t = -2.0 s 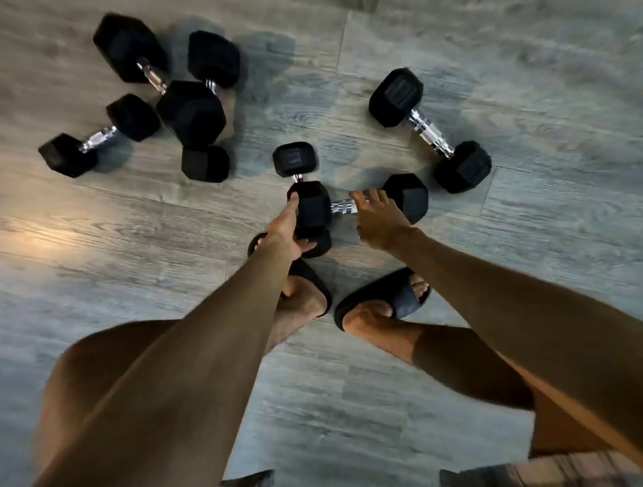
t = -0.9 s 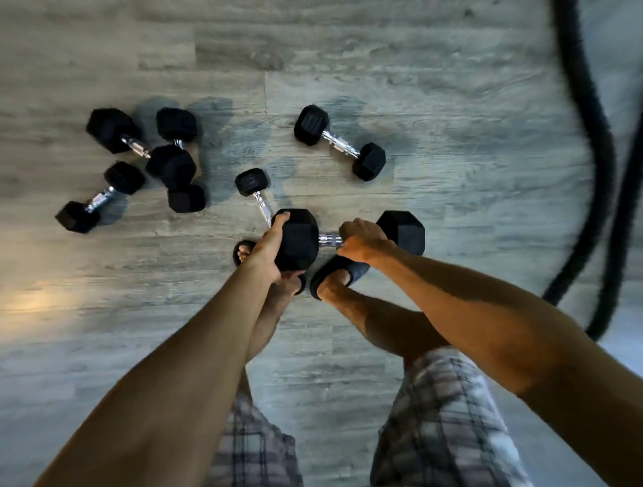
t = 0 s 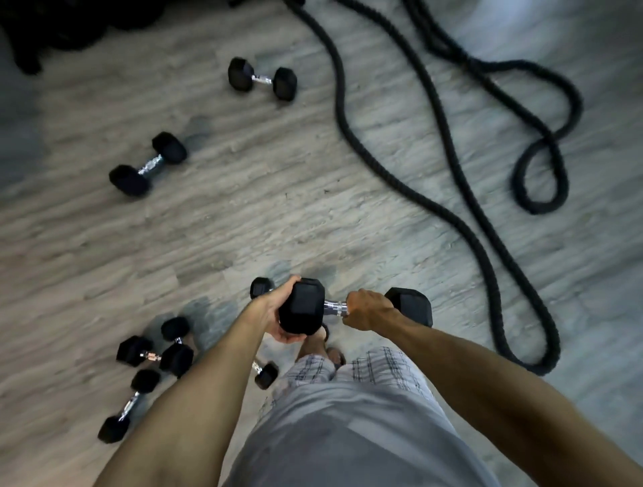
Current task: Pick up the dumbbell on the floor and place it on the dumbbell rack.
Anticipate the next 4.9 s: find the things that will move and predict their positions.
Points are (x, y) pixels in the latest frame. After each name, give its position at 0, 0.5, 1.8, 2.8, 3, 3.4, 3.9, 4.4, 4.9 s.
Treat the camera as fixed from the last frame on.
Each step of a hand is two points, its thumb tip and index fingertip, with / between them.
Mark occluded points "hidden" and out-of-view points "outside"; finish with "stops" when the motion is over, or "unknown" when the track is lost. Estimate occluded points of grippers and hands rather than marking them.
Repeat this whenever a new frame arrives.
large black hex dumbbell (20): (354, 310) (328, 214) outside outside outside outside outside outside outside
left hand: (310, 277)/(307, 309) (280, 177)/(275, 209) outside outside outside outside outside outside outside
right hand: (347, 315)/(352, 305) (318, 220)/(322, 214) outside outside outside outside outside outside outside

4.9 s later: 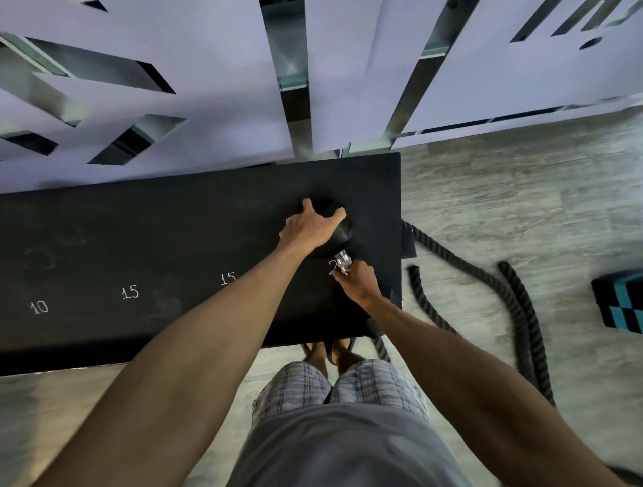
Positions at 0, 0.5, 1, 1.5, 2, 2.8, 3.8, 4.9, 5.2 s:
left hand: (343, 210)/(309, 204) (327, 221)/(296, 215) (315, 335)/(307, 326) (331, 445)/(329, 431) outside outside outside outside outside
right hand: (335, 272)/(344, 276) (344, 287)/(350, 280) (356, 365)/(354, 366) outside outside outside outside outside outside

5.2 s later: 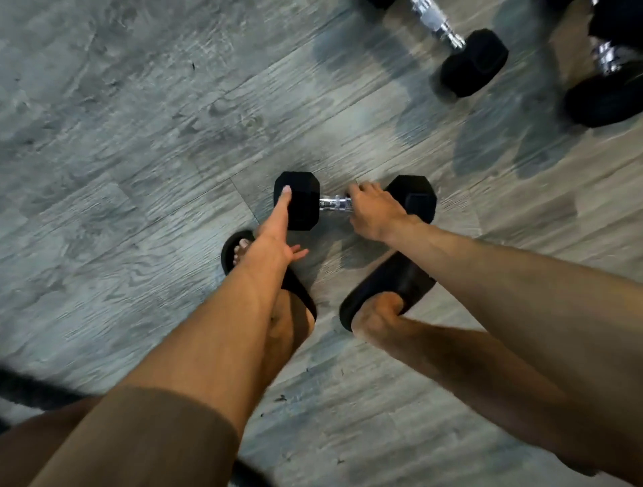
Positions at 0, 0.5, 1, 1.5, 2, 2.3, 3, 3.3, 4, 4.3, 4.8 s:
medium black hex dumbbell (15): (354, 203) (374, 221) outside hidden outside outside outside outside outside outside outside
left hand: (298, 184)/(286, 221) (329, 180)/(316, 201) outside/(569, 331) unknown
right hand: (357, 214)/(354, 197) (369, 233)/(372, 229) outside unknown

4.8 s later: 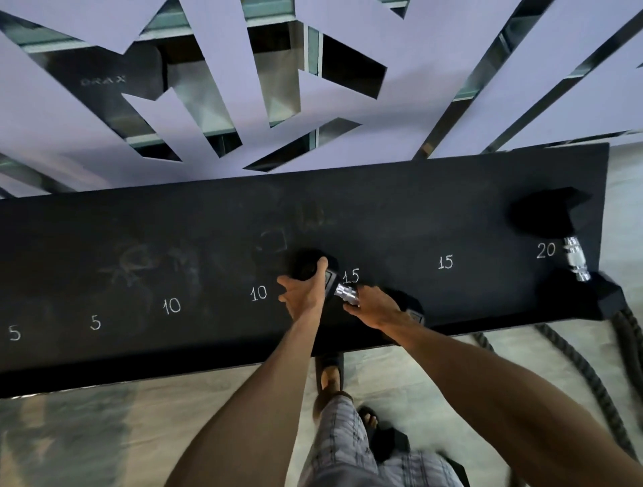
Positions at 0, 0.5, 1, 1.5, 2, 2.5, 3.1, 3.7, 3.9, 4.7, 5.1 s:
left hand: (324, 259)/(290, 277) (323, 260)/(295, 276) (325, 342)/(308, 340) outside outside outside outside outside outside outside outside
right hand: (344, 304)/(354, 299) (345, 302)/(354, 297) (361, 336)/(359, 316) outside outside outside outside outside outside outside outside

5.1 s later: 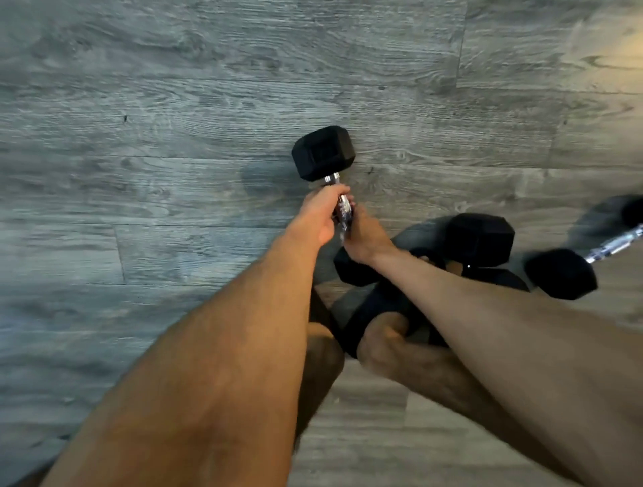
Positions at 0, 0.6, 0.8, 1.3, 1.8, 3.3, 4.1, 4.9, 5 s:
small black hex dumbbell (10): (341, 206) outside hidden hidden hidden outside outside outside outside
left hand: (348, 196)/(349, 192) (155, 466)/outside unknown
right hand: (343, 235)/(346, 217) outside/(272, 460) unknown

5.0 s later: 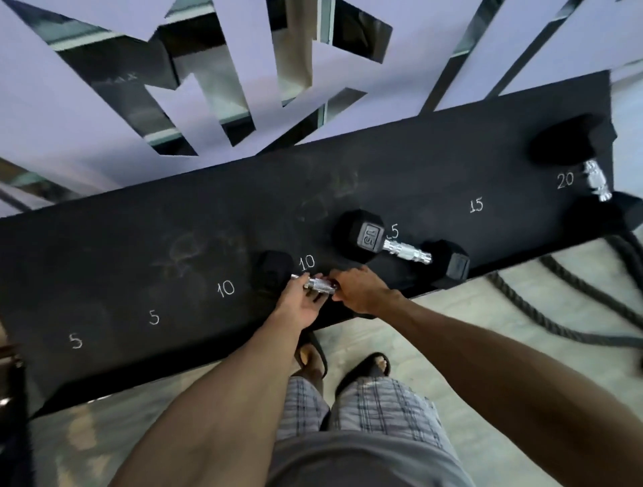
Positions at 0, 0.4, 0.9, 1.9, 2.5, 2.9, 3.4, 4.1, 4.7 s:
small black hex dumbbell (10): (320, 286) (325, 272) (330, 273) (376, 381) hidden hidden hidden hidden hidden
left hand: (310, 276)/(321, 277) (319, 273)/(322, 269) (321, 285)/(329, 286) outside outside outside outside outside outside
right hand: (335, 294)/(333, 278) (339, 287)/(338, 273) (351, 284)/(345, 270) outside outside outside outside outside outside

